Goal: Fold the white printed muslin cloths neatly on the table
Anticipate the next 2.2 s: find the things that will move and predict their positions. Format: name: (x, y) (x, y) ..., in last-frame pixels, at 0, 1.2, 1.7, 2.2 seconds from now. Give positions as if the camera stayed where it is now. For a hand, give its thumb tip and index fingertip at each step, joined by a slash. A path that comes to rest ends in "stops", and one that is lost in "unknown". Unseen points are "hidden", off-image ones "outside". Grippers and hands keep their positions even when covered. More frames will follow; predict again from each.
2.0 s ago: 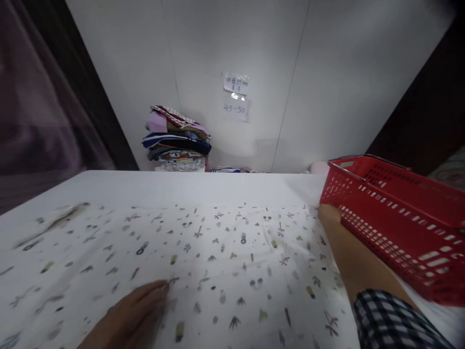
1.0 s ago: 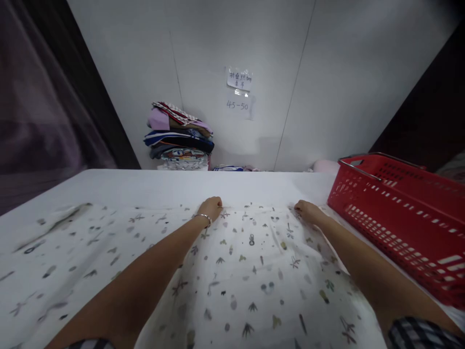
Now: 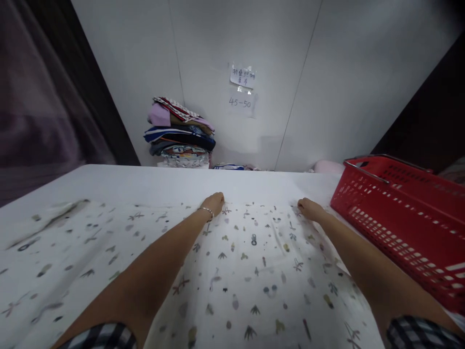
white printed muslin cloth: (211, 269) (206, 315) (211, 317) (212, 313)
left hand: (222, 202)/(223, 202) (210, 208)/(211, 206) (201, 212)/(205, 209) (204, 192)/(201, 192)
right hand: (299, 207)/(298, 208) (346, 222)/(343, 222) (373, 220)/(366, 220) (395, 190)/(382, 186)

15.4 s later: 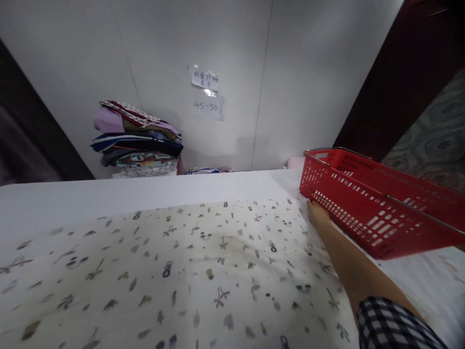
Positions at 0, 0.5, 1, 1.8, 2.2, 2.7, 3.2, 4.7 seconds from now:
white printed muslin cloth: (182, 276) (164, 297) (127, 333) outside outside outside outside (126, 334)
right hand: (313, 208)/(310, 204) (310, 211)/(309, 205) (315, 336)/(304, 316) outside outside outside outside outside

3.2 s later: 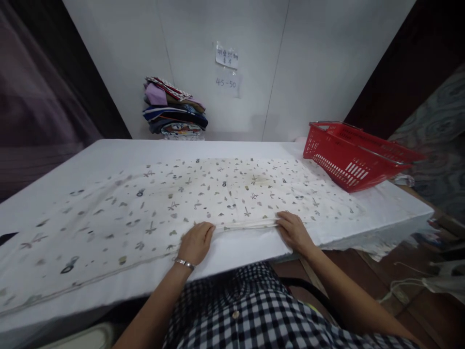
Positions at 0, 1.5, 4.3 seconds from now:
white printed muslin cloth: (196, 197) (215, 192) (196, 208)
left hand: (212, 228)/(212, 233) (207, 245)/(215, 243) (114, 290)/(120, 280)
right hand: (281, 227)/(276, 224) (287, 236)/(280, 229) (218, 263)/(200, 252)

